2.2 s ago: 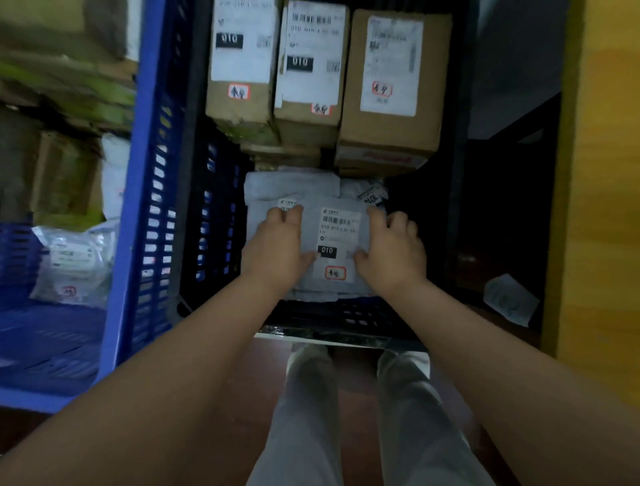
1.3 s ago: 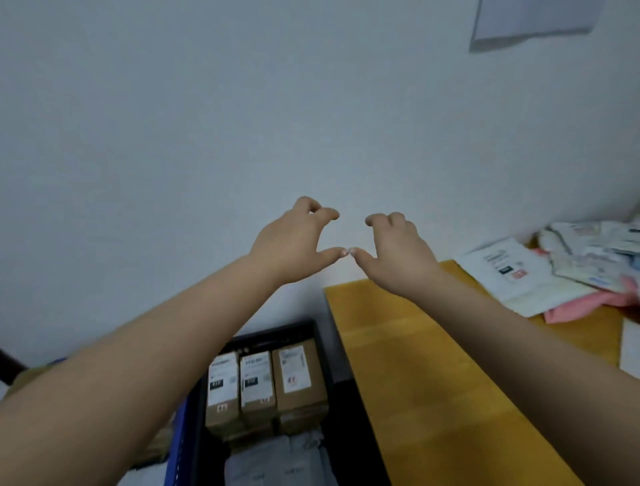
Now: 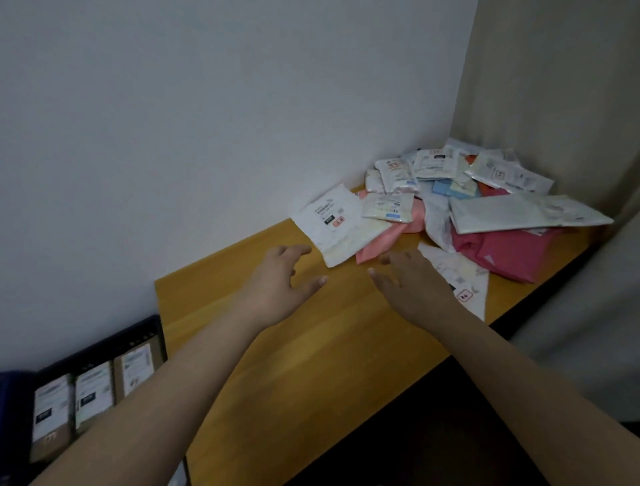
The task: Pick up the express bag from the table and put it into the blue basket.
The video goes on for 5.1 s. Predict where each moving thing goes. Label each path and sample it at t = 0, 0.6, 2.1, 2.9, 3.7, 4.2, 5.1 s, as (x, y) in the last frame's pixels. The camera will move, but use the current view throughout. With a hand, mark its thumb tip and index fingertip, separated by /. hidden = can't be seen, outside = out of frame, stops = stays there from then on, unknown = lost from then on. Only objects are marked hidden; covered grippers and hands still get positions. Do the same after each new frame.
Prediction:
small white express bag with blue tag: (388, 207) (388, 207) (383, 204) (313, 277) outside outside outside
left hand: (326, 274)/(311, 241) (343, 250)/(331, 229) (381, 194)/(380, 185) (295, 295)/(272, 287) outside outside outside
right hand: (370, 266)/(380, 258) (378, 246)/(387, 242) (394, 192)/(383, 175) (326, 264)/(318, 253) outside outside outside

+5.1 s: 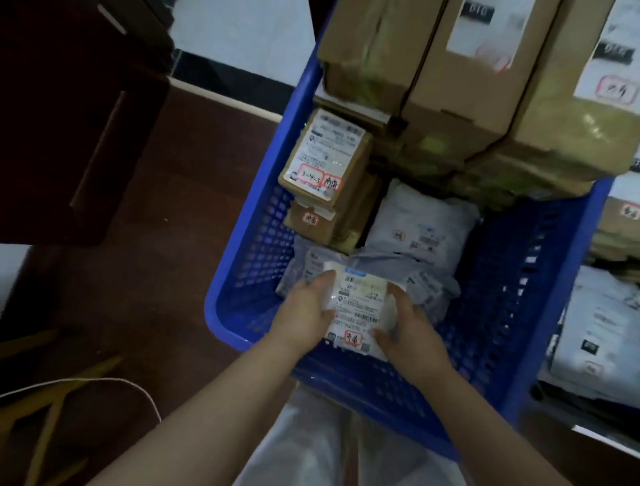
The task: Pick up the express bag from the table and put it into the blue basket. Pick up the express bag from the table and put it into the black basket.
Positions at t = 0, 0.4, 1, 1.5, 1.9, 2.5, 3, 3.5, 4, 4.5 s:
small white express bag with blue tag: (358, 311) (330, 301) (321, 291) (335, 290) (321, 287) stops
left hand: (332, 306)/(331, 265) (309, 291)/(308, 263) (304, 291)/(303, 264) (350, 286)/(344, 258) (499, 312)/(488, 262) unknown
right hand: (373, 324)/(388, 280) (346, 303)/(356, 268) (341, 305)/(347, 274) (387, 299)/(396, 272) (539, 326)/(549, 268) unknown

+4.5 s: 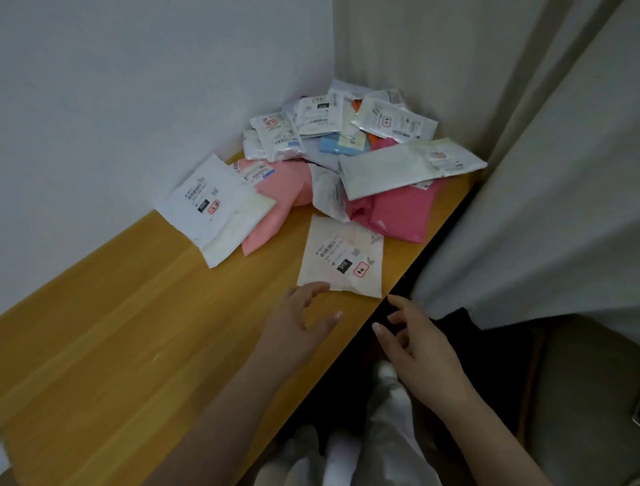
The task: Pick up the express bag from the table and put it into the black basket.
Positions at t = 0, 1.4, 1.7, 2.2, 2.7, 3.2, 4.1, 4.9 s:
square white express bag: (342, 257) (327, 303) (258, 414) outside outside outside outside outside
left hand: (339, 309)/(330, 279) (323, 345)/(296, 327) (263, 479)/(207, 446) outside outside outside outside outside
right hand: (375, 323)/(386, 291) (356, 316)/(348, 269) (301, 434)/(284, 360) outside outside outside outside outside

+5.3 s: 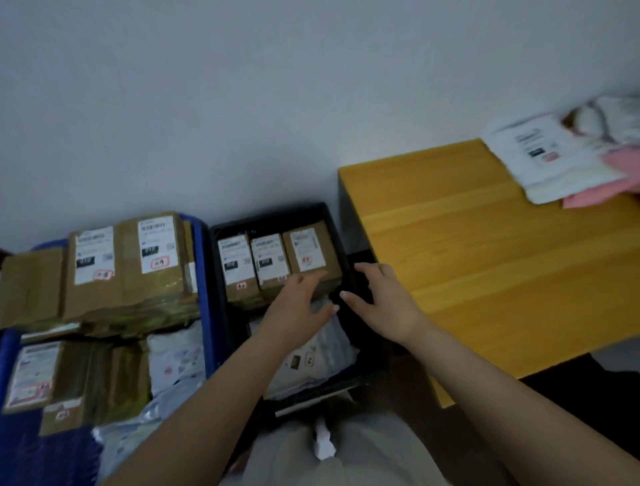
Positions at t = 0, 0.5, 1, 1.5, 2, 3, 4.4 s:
long white padded express bag: outside outside outside outside outside outside (638, 268)
left hand: (338, 303)/(327, 267) (447, 313)/(450, 264) outside outside outside outside outside/(608, 277)
right hand: (340, 291)/(355, 260) (457, 304)/(478, 279) outside outside outside outside outside

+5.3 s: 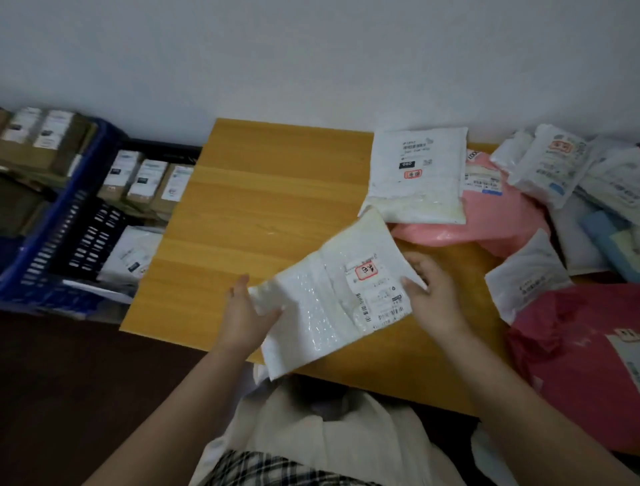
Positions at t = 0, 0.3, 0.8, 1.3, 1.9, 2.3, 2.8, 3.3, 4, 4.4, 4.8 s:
long white padded express bag: (337, 295) (247, 289) (104, 240) (66, 221) (65, 237) (84, 243) (127, 241) (135, 250) (123, 250) stops
left hand: (283, 307)/(246, 275) (229, 230)/(224, 218) (30, 204)/(31, 199) (5, 215)/outside (4, 240)/(2, 225) (22, 253)/(33, 228) (76, 256)/(86, 240) (91, 259)/(93, 251) (36, 211)/(54, 204) (33, 202)/(57, 196) (72, 244)/(96, 235)
right hand: (403, 280)/(396, 260) (283, 222)/(273, 204) (183, 243)/(198, 253) (103, 245)/(154, 231) (94, 247)/(139, 239) (101, 257)/(142, 247) (139, 258)/(162, 240) (149, 271)/(171, 253) (79, 238)/(110, 227) (58, 239)/(93, 229) (85, 269)/(122, 260)

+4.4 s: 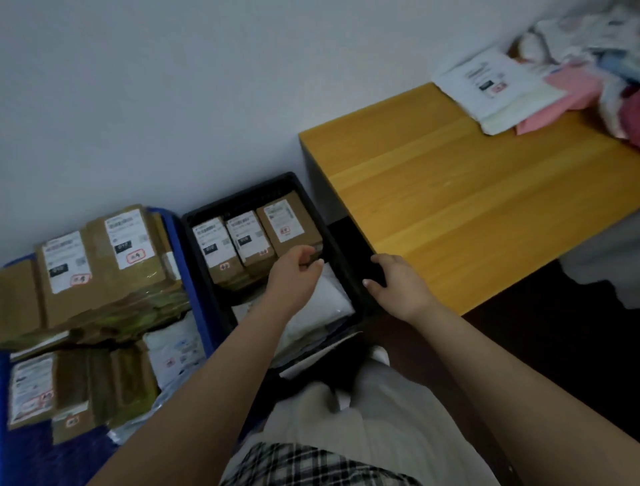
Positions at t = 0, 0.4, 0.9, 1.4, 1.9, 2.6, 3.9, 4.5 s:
dark pink express bag: (631, 115) (631, 115) (631, 115) (631, 115) (631, 115) outside outside outside
left hand: (320, 255)/(313, 246) (434, 244)/(423, 233) outside outside outside outside outside outside
right hand: (364, 276)/(373, 252) (454, 260)/(460, 237) outside outside outside outside outside outside

